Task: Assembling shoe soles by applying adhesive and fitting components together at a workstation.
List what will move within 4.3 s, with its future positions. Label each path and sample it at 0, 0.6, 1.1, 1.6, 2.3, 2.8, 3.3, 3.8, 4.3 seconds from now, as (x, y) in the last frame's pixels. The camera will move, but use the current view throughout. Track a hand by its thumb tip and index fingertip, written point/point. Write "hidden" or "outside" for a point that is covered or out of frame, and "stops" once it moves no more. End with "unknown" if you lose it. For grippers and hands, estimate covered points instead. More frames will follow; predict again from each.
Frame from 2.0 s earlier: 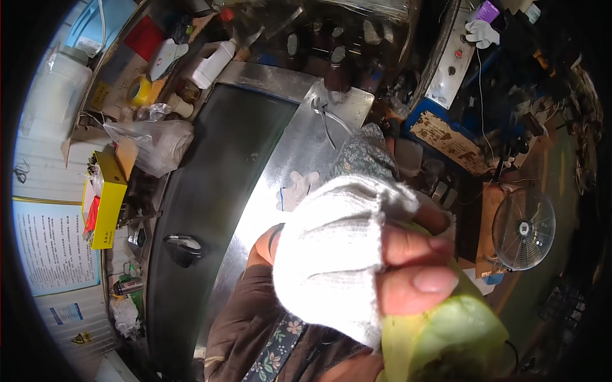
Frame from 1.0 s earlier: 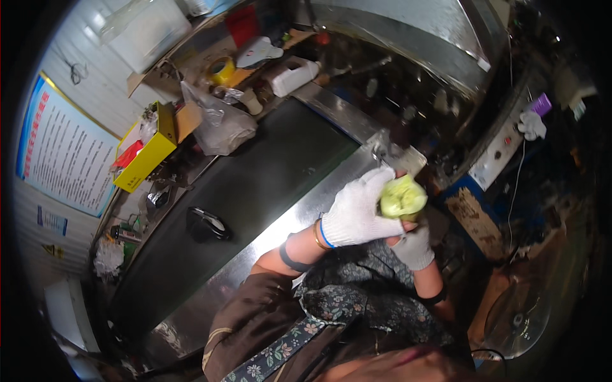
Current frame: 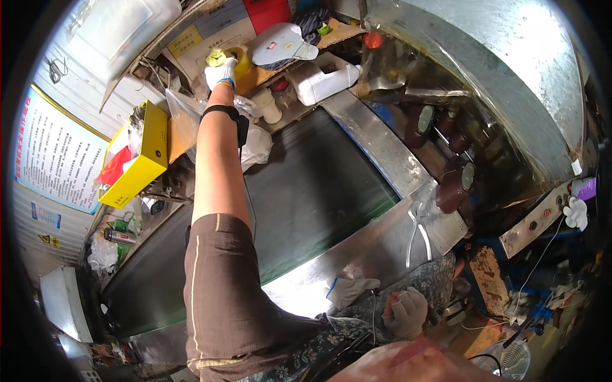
black shoe with white insole: hidden (218, 254) (222, 247) (420, 377) outside (413, 359) (409, 373) (396, 369) (397, 364)
left hand: (231, 59)/(211, 66) (227, 229)/(209, 219) (244, 238)/(224, 236) (362, 356)/(387, 321) (424, 348)/(439, 329) (423, 333)/(434, 311) (416, 324)/(426, 301) (402, 318)/(390, 309) (385, 316)/(393, 308)
right hand: (392, 300)/(394, 304) (399, 299)/(402, 299) (403, 296)/(405, 295) (460, 324)/(472, 304) (424, 348)/(440, 325) (435, 315)/(418, 310) (418, 328)/(430, 321) (395, 337)/(424, 315) (406, 338)/(427, 317)

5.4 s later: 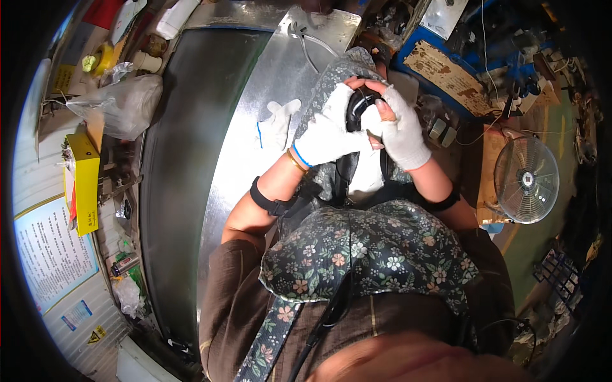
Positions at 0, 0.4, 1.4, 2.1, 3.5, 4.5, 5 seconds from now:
black shoe with white insole: (364, 148) (359, 154) (339, 147) (242, 89) outside outside outside
left hand: (375, 142)/(361, 85) (360, 138)/(339, 78) (322, 150)/(303, 109) (200, 118)/(213, 108) (326, 3)/outside unknown
right hand: (379, 108)/(369, 87) (372, 160)/(368, 106) (350, 169)/(351, 127) (340, 123)/(337, 112) (333, 130)/(331, 122) unknown

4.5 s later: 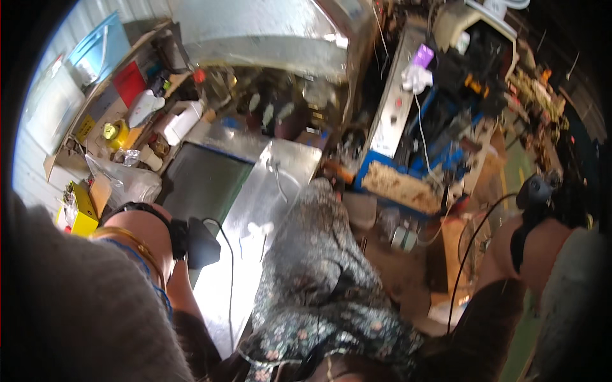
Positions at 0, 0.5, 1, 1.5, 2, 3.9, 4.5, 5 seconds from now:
right hand: (574, 254)/(590, 248) (565, 197)/(592, 192) (436, 195)/(443, 192) (434, 193)/(435, 195) (433, 194)/(432, 195) (438, 193)/(441, 193) stops

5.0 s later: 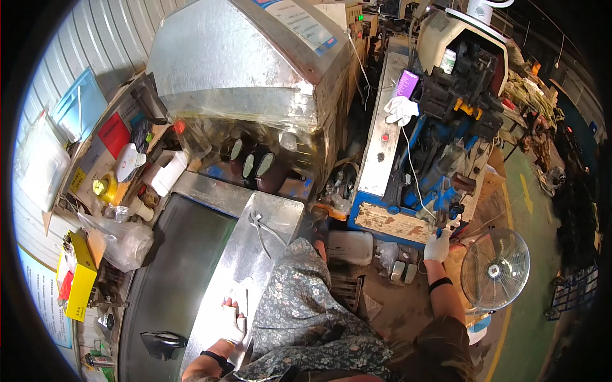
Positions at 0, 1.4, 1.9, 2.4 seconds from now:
left hand: (239, 344)/(240, 345) (255, 291)/(251, 286) (239, 312)/(235, 305) (236, 311)/(229, 301)

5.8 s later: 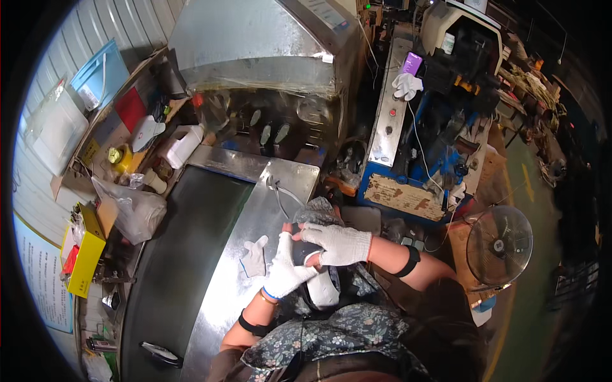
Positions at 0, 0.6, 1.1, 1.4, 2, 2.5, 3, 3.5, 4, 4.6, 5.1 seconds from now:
black shoe with white insole: (318, 274) (321, 268) (319, 270) (317, 270) (308, 269) (310, 267) (310, 273) (309, 269) (323, 260) (351, 207) (314, 132)
left hand: (320, 268)/(291, 227) (316, 261)/(305, 228) (309, 246)/(304, 227) (307, 245)/(301, 227) (281, 247)/(282, 238) (288, 266)/(290, 259) (310, 231)/(314, 221) (312, 240)/(309, 223) (334, 242)/(323, 226) (280, 255)/(268, 241) (281, 258)/(272, 245)
right hand: (308, 263)/(299, 242) (320, 266)/(320, 241) (330, 257)/(326, 254) (320, 256)/(328, 256) (312, 269)/(321, 240) (319, 272)/(329, 242) (334, 227)/(327, 219) (324, 235)/(310, 224) (356, 229)/(336, 217) (394, 216)/(378, 209) (309, 150)/(323, 143)

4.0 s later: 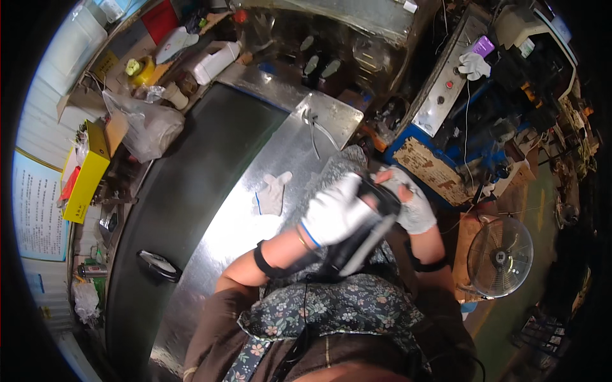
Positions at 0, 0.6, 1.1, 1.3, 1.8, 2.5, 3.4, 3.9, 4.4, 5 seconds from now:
black shoe with white insole: (361, 229) (393, 173) (363, 77) (357, 78) stops
black shoe with white insole: (159, 266) (159, 266) (159, 266) (159, 266) (159, 266) (308, 187) (341, 220) (347, 219) (343, 217) (322, 221)
left hand: (369, 206)/(359, 183) (298, 199)/(288, 182) (297, 202)/(291, 186) (296, 202)/(290, 188) (186, 233)/(164, 236) (281, 241)/(265, 190) (353, 213)/(344, 162) (349, 189)/(345, 157) (348, 189)/(335, 163) (312, 216)/(303, 191)
right hand: (400, 200)/(377, 179) (430, 194)/(414, 179) (352, 94)/(367, 91) (358, 122)/(361, 116) (330, 201)/(331, 197) (337, 151)/(342, 124) (344, 199)/(351, 183) (381, 199)/(365, 201) (356, 201)/(363, 202) (329, 223)/(348, 194)

